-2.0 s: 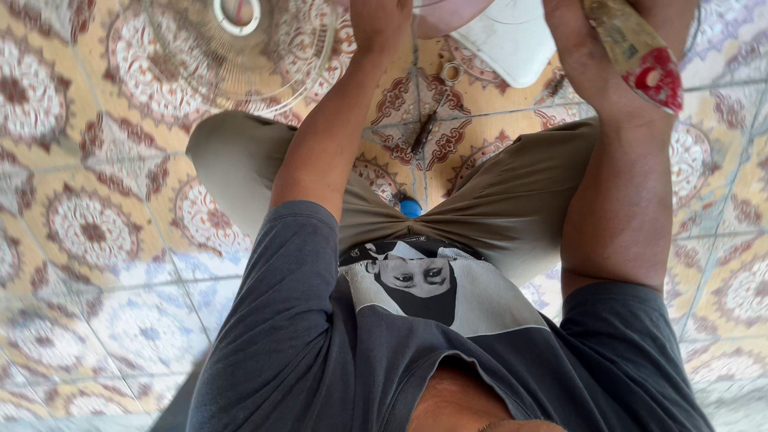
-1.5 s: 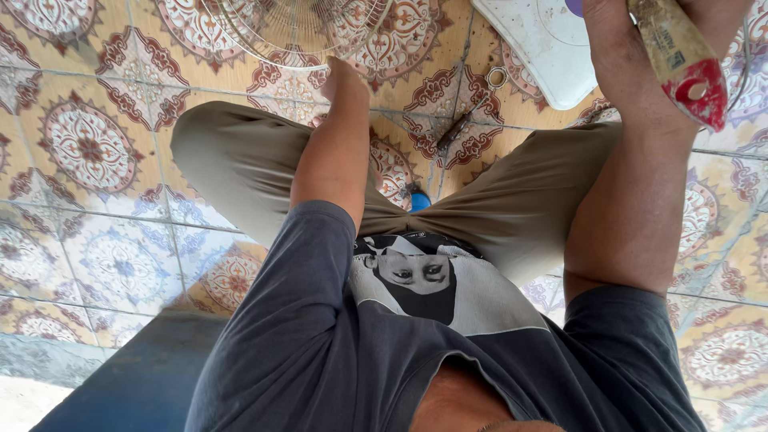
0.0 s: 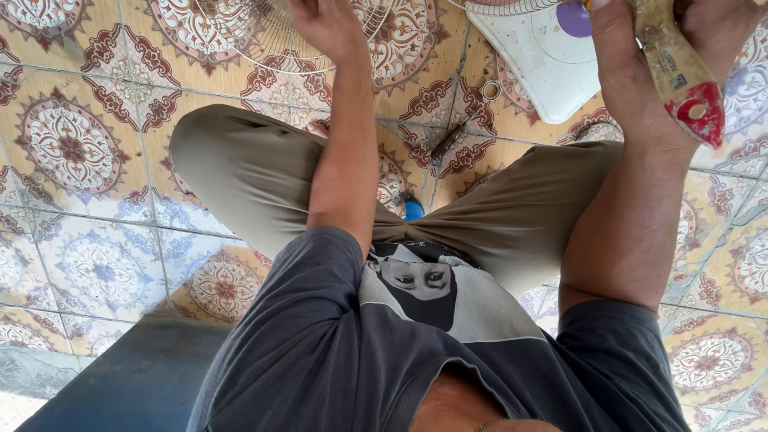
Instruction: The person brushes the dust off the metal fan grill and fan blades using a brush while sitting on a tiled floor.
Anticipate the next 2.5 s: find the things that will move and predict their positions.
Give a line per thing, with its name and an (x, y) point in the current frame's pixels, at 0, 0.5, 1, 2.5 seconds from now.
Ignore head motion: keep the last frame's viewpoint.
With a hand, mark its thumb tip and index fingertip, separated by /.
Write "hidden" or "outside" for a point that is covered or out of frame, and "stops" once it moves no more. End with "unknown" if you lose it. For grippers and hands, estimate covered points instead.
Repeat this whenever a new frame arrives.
wooden paintbrush with red handle tip: (670, 58) (683, 56) (696, 54) (662, 56)
round metal wire fan grill: (278, 22) (278, 22) (278, 22) outside

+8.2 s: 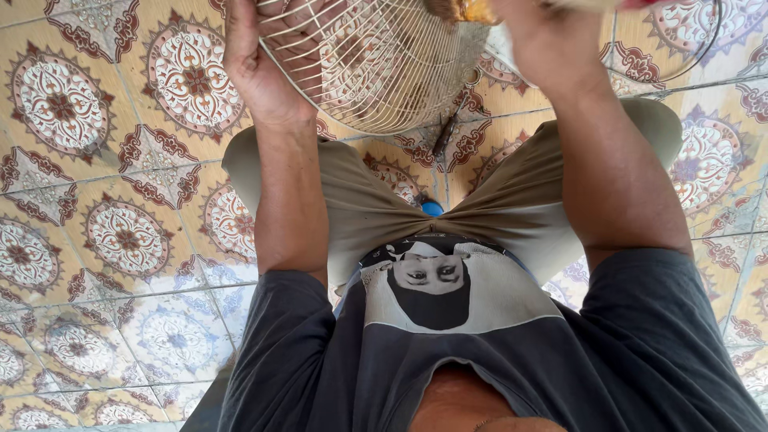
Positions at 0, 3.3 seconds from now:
wooden paintbrush with red handle tip: (528, 5) (535, 25)
right hand: outside/(523, 0) (484, 24)/outside

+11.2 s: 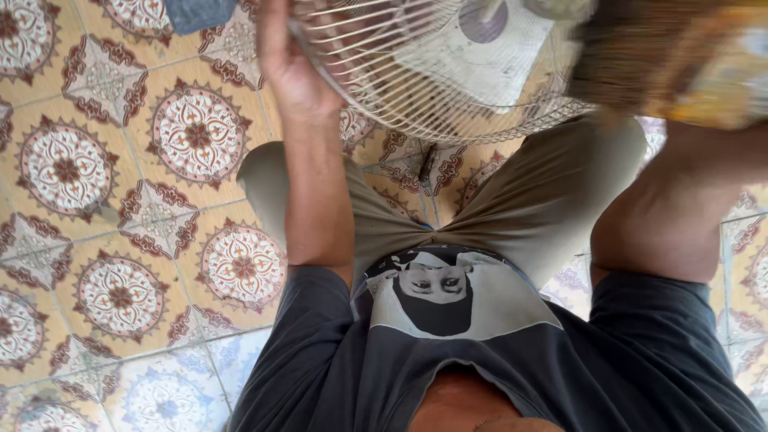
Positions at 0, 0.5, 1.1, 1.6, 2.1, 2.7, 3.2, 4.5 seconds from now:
wooden paintbrush with red handle tip: (702, 66) (551, 98) (736, 49) outside (664, 37) (665, 31) (658, 53) (617, 157)
round metal wire fan grill: (450, 60) (436, 97) (469, 61) (477, 64) (448, 63) (453, 65) (445, 69) (443, 28)
left hand: (269, 3)/outside (365, 12)/(391, 13) (308, 6)/(344, 8) (282, 0)/outside (266, 10)/outside (287, 4)/outside (291, 10)/(327, 4) outside
right hand: (665, 17)/outside (478, 85)/(531, 18) (676, 35)/(735, 7) (717, 32)/(721, 26) outside/(609, 36) (640, 9)/(647, 3) (616, 26)/(635, 30) (537, 115)/(576, 76)

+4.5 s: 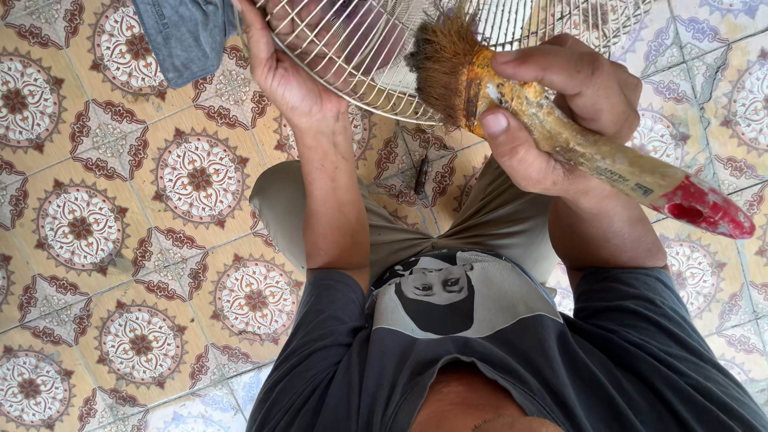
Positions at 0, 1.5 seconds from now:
wooden paintbrush with red handle tip: (564, 132) (519, 105)
round metal wire fan grill: (402, 42) (436, 40)
left hand: (239, 21)/outside (292, 53)/(320, 44)
right hand: (487, 104)/(514, 65) (470, 90)/(483, 53)

